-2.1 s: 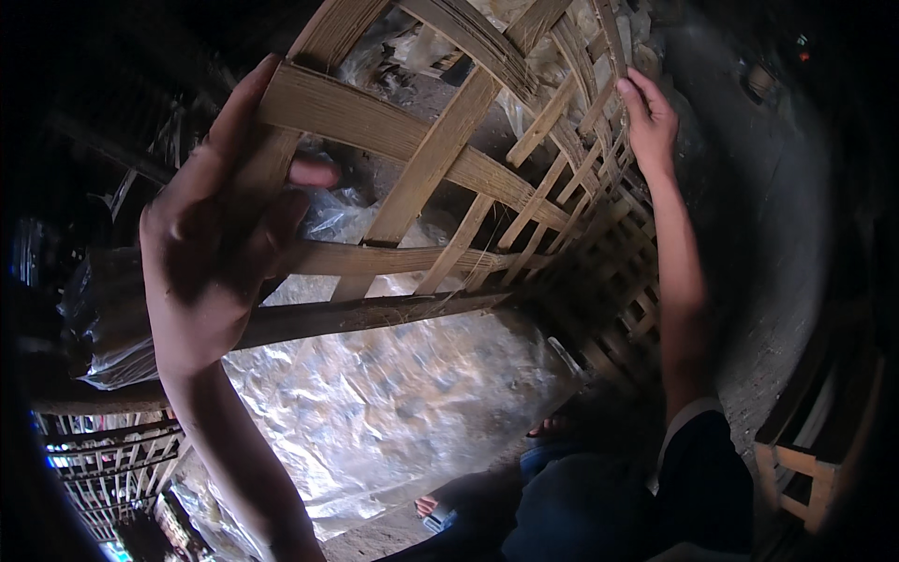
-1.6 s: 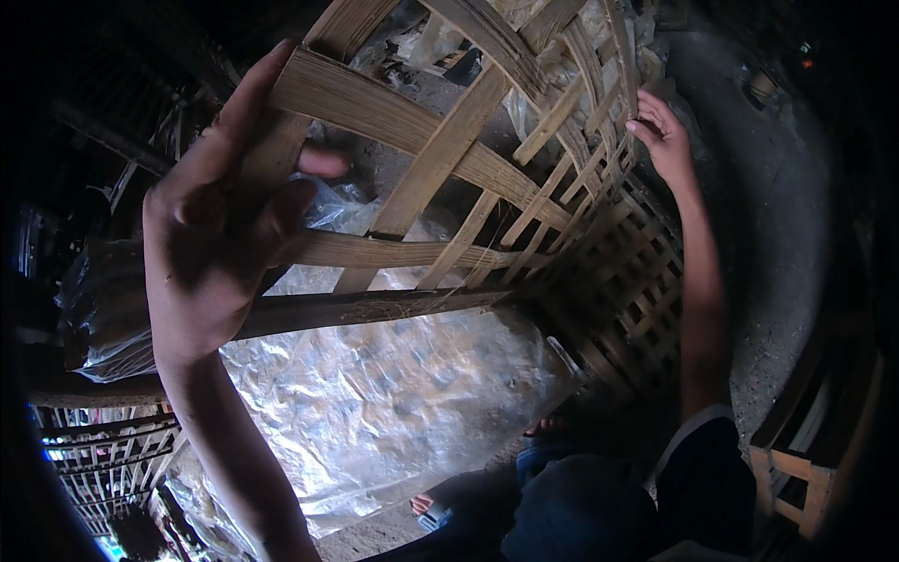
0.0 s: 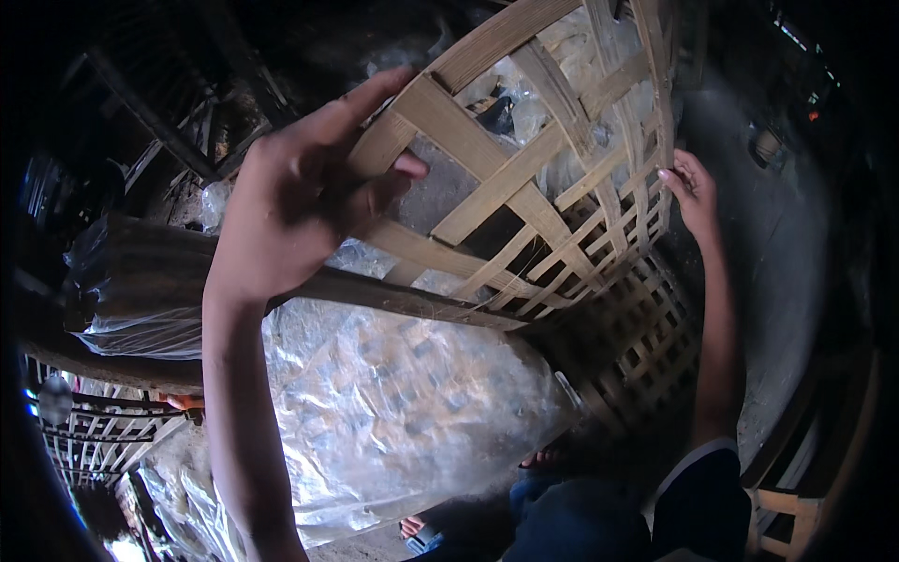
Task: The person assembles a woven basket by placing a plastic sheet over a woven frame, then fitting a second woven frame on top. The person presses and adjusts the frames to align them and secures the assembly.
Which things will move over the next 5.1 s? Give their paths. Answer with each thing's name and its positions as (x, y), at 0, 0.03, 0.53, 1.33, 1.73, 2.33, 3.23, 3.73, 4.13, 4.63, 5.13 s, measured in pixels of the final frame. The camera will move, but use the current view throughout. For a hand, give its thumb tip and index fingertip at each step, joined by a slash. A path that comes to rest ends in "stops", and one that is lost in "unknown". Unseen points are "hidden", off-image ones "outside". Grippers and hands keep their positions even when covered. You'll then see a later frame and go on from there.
woven bamboo lattice frame: (531, 190) (532, 187) (463, 81) (335, 415) (343, 411) (343, 409) (375, 402) (376, 403) (375, 398) stops
left hand: (410, 188)/(406, 76) (411, 177)/(405, 69) (194, 164)/(190, 148) (226, 400)/(215, 382) (225, 432)/(228, 398) (251, 501)/(244, 479) (268, 355)/(259, 328) (270, 356)/(259, 328) (272, 338)/(265, 314) (289, 330)/(287, 313) (271, 334)/(268, 320)
right hand: (666, 170)/(670, 146) (673, 167)/(677, 145) (738, 178)/(771, 159) (417, 497)/(420, 498) (437, 489)/(434, 488) (446, 475)/(437, 469) (453, 293)/(470, 279) (465, 262)/(476, 260) (500, 148)/(498, 134) (349, 273)/(337, 260) (350, 284)/(340, 269)

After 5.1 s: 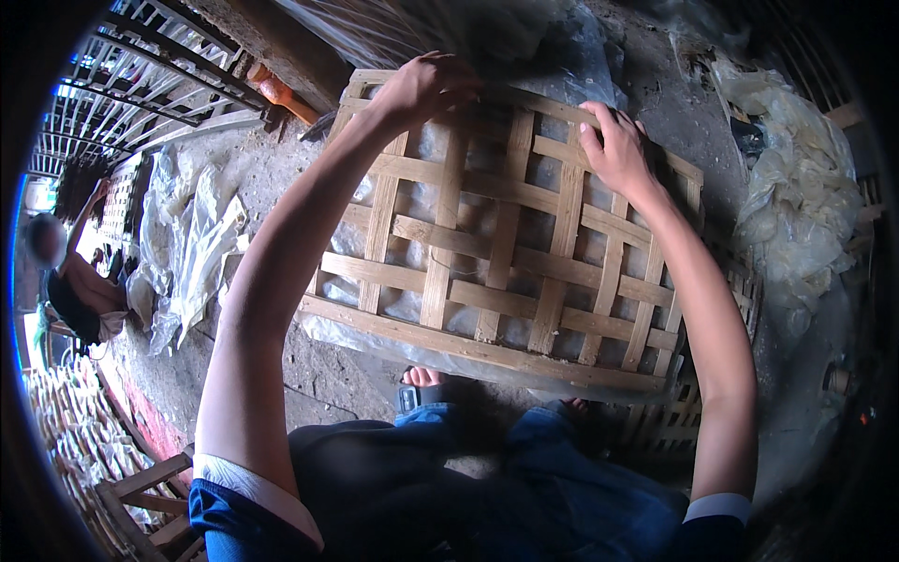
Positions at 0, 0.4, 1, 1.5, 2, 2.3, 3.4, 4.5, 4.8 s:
left hand: (468, 94)/(476, 81) (469, 102)/(475, 90) (482, 92)/(476, 83) (476, 90)/(477, 80) (462, 56)/(462, 40) (265, 3)/outside (168, 77)/(166, 62) (140, 106)/(140, 92) (113, 110)/(113, 97)
right hand: (585, 125)/(584, 106) (585, 125)/(585, 106) (581, 121)/(587, 102) (577, 335)/(563, 325) (569, 327)/(567, 324) (566, 303)/(576, 298) (575, 285)/(582, 281) (617, 244)/(624, 245) (614, 240)/(620, 242)

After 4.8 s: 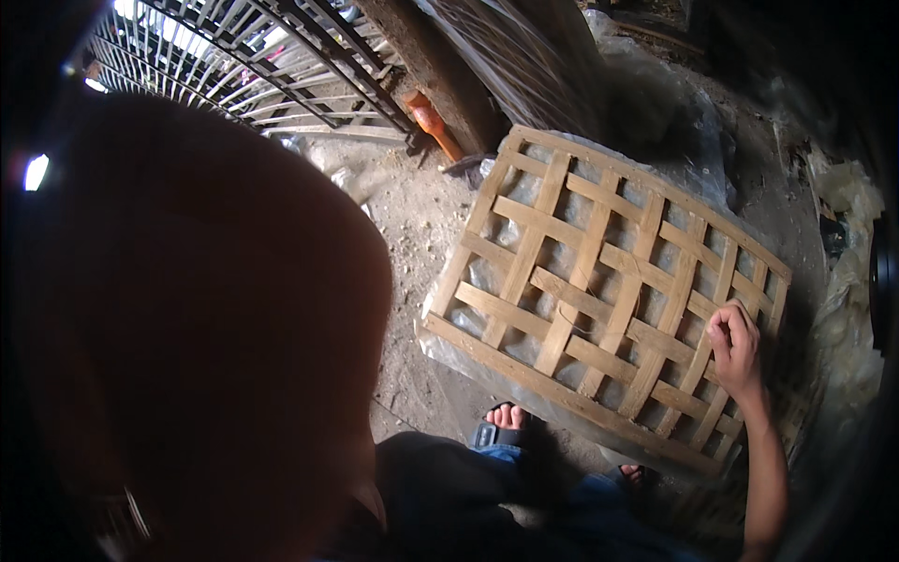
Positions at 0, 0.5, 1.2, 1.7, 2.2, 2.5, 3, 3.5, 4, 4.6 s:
left hand: (301, 90)/(300, 78) (645, 187)/(652, 170) (614, 210)/(624, 192) (619, 225)/(636, 207) (625, 223)/(642, 206) (621, 221)/(638, 205) (619, 217)/(638, 198) (621, 226)/(638, 206) (618, 229)/(637, 209) (626, 231)/(644, 209)
right hand: (714, 325)/(719, 328) (669, 366)/(682, 371) (766, 268)/(771, 256) (767, 268)/(773, 255) (776, 225)/(771, 222) (770, 260)/(769, 251) (640, 431)/(654, 425) (665, 377)/(672, 382) (675, 317)/(677, 296) (605, 396)/(590, 394)

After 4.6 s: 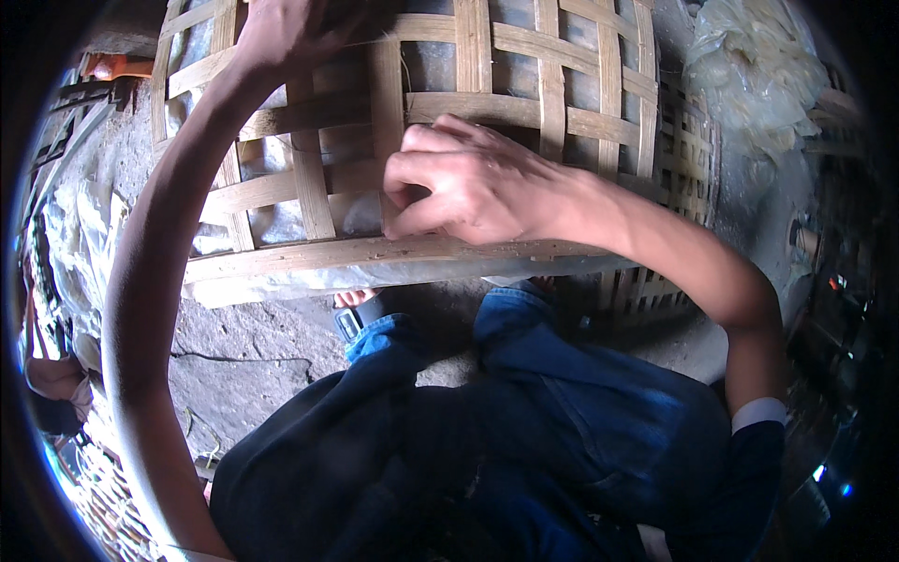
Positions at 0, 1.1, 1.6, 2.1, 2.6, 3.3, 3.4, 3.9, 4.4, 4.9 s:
left hand: (355, 3)/outside (331, 8)/outside (337, 12)/outside (348, 12)/outside (348, 29)/outside (353, 30)/outside (355, 30)/outside (357, 33)/outside (349, 29)/outside unknown
right hand: (429, 222)/(405, 231) (489, 143)/(481, 57) (619, 21)/outside outside outside outside outside outside outside outside

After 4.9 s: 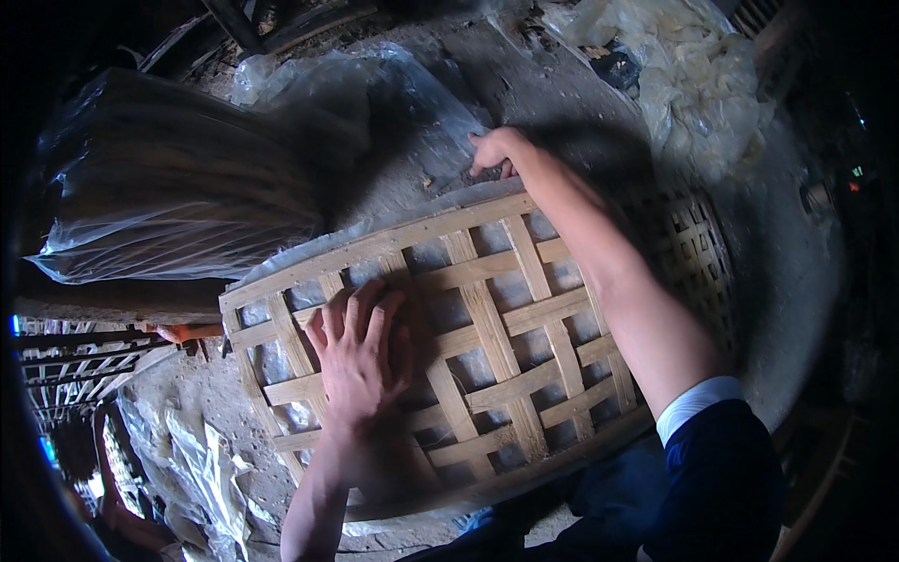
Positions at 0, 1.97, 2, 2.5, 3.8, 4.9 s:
clear plastic sheet: (428, 105) (428, 105) (428, 105) (420, 88) (576, 106) (469, 378)
right hand: (471, 177)/(468, 134) (474, 175)/(463, 133) (474, 175)/(465, 136) (450, 107)/(446, 97) unknown

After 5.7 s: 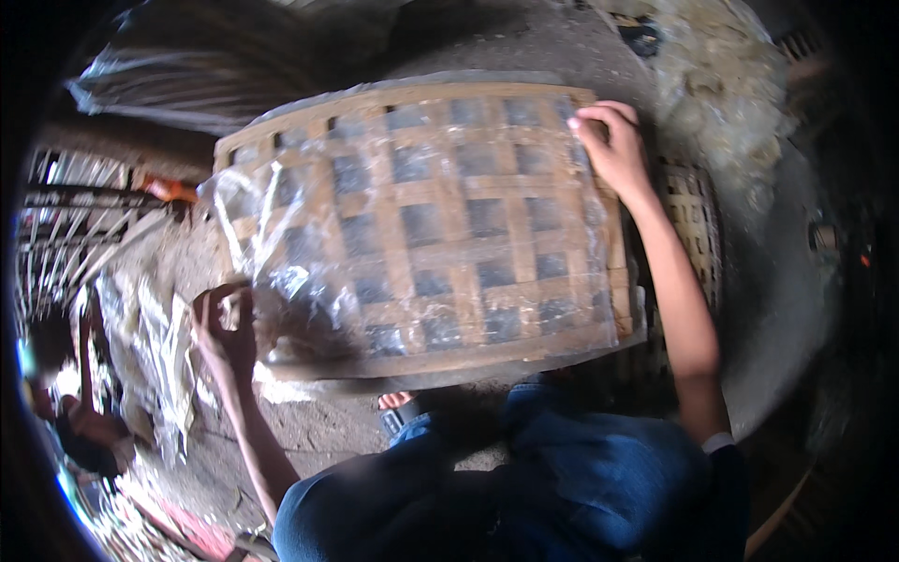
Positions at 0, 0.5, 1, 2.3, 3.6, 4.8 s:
clear plastic sheet: (421, 236) (399, 247) (412, 241) (421, 229) (452, 228) (452, 228)
left hand: (242, 295)/(231, 288) (257, 320)/(252, 320) (243, 325)/(239, 324) (349, 205)/(329, 157) (336, 201)/(326, 152) (292, 224)/(288, 175)
right hand: (570, 125)/(579, 116) (564, 108)/(570, 106) (562, 109)/(567, 108) (471, 228)/(474, 156) (552, 205)/(594, 153) (614, 193)/(631, 171)

